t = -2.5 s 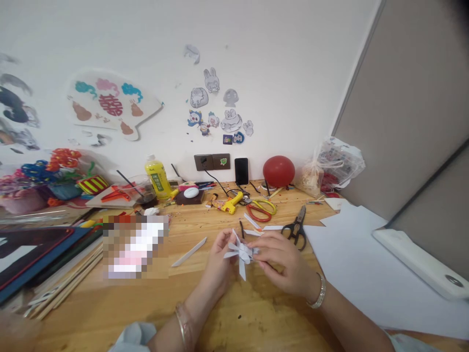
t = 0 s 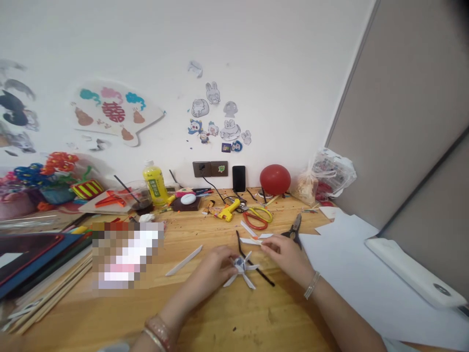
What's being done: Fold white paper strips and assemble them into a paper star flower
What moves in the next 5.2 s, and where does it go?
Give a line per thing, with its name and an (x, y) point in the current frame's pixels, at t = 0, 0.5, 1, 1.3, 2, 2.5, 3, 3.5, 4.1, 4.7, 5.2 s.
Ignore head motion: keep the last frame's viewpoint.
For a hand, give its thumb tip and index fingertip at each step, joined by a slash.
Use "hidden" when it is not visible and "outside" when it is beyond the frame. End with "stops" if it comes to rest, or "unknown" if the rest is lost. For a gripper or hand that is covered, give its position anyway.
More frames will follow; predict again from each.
white paper star flower: (241, 267) (238, 273) (238, 276) (239, 273) (238, 279) (238, 279) (237, 269) (243, 265) (237, 246) (243, 255) (241, 267)
short wooden stick: (265, 245) (245, 250) (244, 258) (239, 260) (236, 259) (244, 255) (252, 250) (261, 240) (272, 245) (284, 252) (284, 252)
left hand: (239, 269)/(243, 264) (232, 256)/(234, 255) (237, 264)/(238, 268) (236, 262)/(241, 268) (236, 262)/(238, 257) (236, 262)/(238, 264) (233, 265)/(239, 269) (232, 271)/(232, 270) (239, 259)/(232, 265) (232, 252)/(227, 263) (236, 254)/(241, 253)
right hand: (262, 250)/(260, 252) (257, 250)/(255, 255) (239, 265)/(243, 268) (238, 264)/(240, 267) (243, 261)/(245, 265) (251, 254)/(251, 260) (264, 250)/(263, 256) (267, 240)/(267, 249) (255, 232)/(250, 231) (247, 248)/(245, 245) (240, 258)/(238, 249)

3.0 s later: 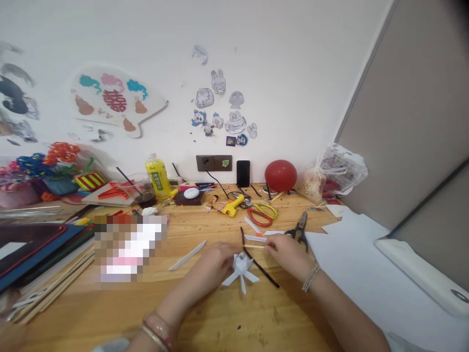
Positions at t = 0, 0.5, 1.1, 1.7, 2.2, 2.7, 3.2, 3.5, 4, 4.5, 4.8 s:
white paper star flower: (241, 266) (247, 262) (242, 242) (248, 252) (246, 264) (247, 262) (247, 263) (248, 265) (251, 266) (250, 273) (246, 273)
short wooden stick: (256, 246) (267, 236) (278, 243) (291, 250) stops
left hand: (237, 261)/(243, 265) (236, 267)/(236, 267) (243, 255)/(236, 261) (237, 249)/(231, 259) (241, 251)/(246, 249) (241, 252)/(245, 248) (242, 254)/(243, 254) (245, 254)/(245, 256) (249, 258)/(248, 260) (249, 260)/(246, 261) (245, 262)/(243, 260)
right hand: (268, 247)/(268, 253) (272, 236)/(272, 246) (262, 229)/(256, 227) (252, 245)/(250, 241) (245, 255)/(242, 245) (247, 250)/(243, 246) (247, 253)/(245, 247) (248, 254)/(249, 250) (247, 260)/(253, 257) (249, 260)/(252, 259) (244, 261)/(248, 255)

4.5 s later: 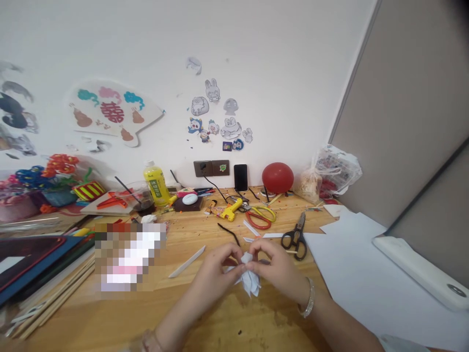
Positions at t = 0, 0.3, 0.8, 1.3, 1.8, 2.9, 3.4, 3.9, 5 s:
white paper star flower: (249, 277) (246, 277) (244, 279) (245, 280) (246, 258) (249, 250) (245, 251) (242, 255) (235, 245)
left hand: (248, 264)/(245, 265) (244, 266)/(242, 264) (241, 266)/(243, 268) (242, 267)/(242, 273) (231, 238)/(244, 254) (255, 264)/(250, 243) (244, 262)/(247, 245) (252, 264)/(253, 257) (240, 247)/(237, 249)
right hand: (247, 264)/(251, 262) (243, 265)/(248, 259) (242, 268)/(245, 260) (246, 267)/(244, 267) (247, 252)/(250, 252) (254, 252)/(255, 253) (250, 247)/(247, 251) (255, 248)/(249, 246) (247, 258)/(246, 265)

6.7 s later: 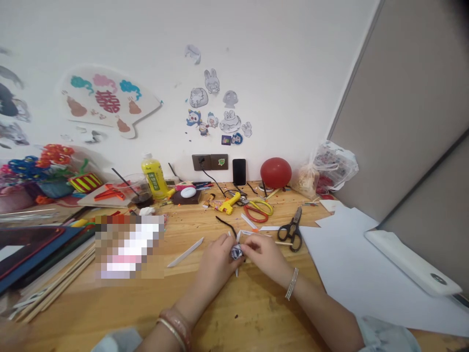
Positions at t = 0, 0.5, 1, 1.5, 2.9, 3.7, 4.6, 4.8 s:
left hand: (239, 256)/(237, 253) (241, 254)/(238, 250) (235, 252)/(235, 248) (236, 252)/(238, 249) (242, 254)/(242, 244) stops

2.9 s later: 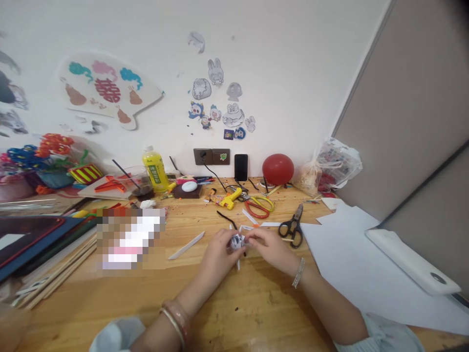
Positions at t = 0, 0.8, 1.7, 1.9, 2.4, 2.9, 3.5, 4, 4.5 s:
white paper star flower: (237, 242) (239, 242) (238, 242) (238, 242) (238, 242) (244, 232) (246, 247) (245, 251) (248, 255)
left hand: (243, 248)/(243, 238) (246, 249)/(247, 237) (245, 247)/(245, 240) (245, 247)/(246, 238) (244, 249)/(242, 228) (235, 234)/(232, 221) (242, 240)/(245, 236) (242, 242)/(241, 242) (246, 244)/(242, 247)
right hand: (249, 240)/(244, 243) (247, 239)/(244, 247) (247, 244)/(245, 248) (248, 244)/(244, 248) (246, 242)/(245, 247) (252, 228)/(248, 228) (251, 237)/(247, 231) (248, 239)/(244, 239) (248, 243)/(249, 240)

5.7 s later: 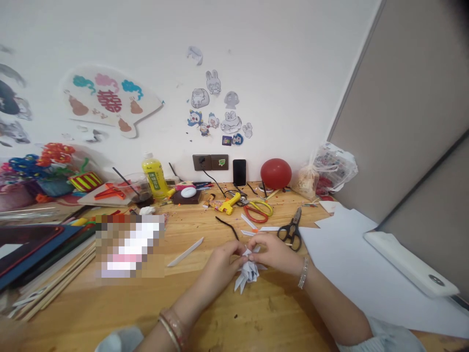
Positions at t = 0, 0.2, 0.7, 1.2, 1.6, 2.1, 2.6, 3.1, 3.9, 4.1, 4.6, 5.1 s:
white paper star flower: (248, 269) (248, 271) (249, 271) (246, 270) (245, 265) (244, 262) (243, 256) (241, 255) (241, 244) stops
left hand: (246, 257)/(248, 260) (247, 261)/(247, 261) (249, 259)/(249, 261) (246, 252)/(240, 254) (244, 247)/(237, 249) (243, 244)/(236, 248) (237, 240)/(234, 246) (235, 241)/(233, 246) (236, 253)/(242, 254) stops
right hand: (249, 257)/(249, 255) (249, 259)/(249, 257) (249, 258)/(247, 258) (246, 258)/(246, 257) (246, 254)/(245, 257) (248, 252)/(242, 254) (250, 261)/(240, 243) (250, 259)/(239, 252) (249, 247)/(253, 237) (247, 247)/(249, 240) (247, 249)/(245, 240) (246, 250)/(243, 240)

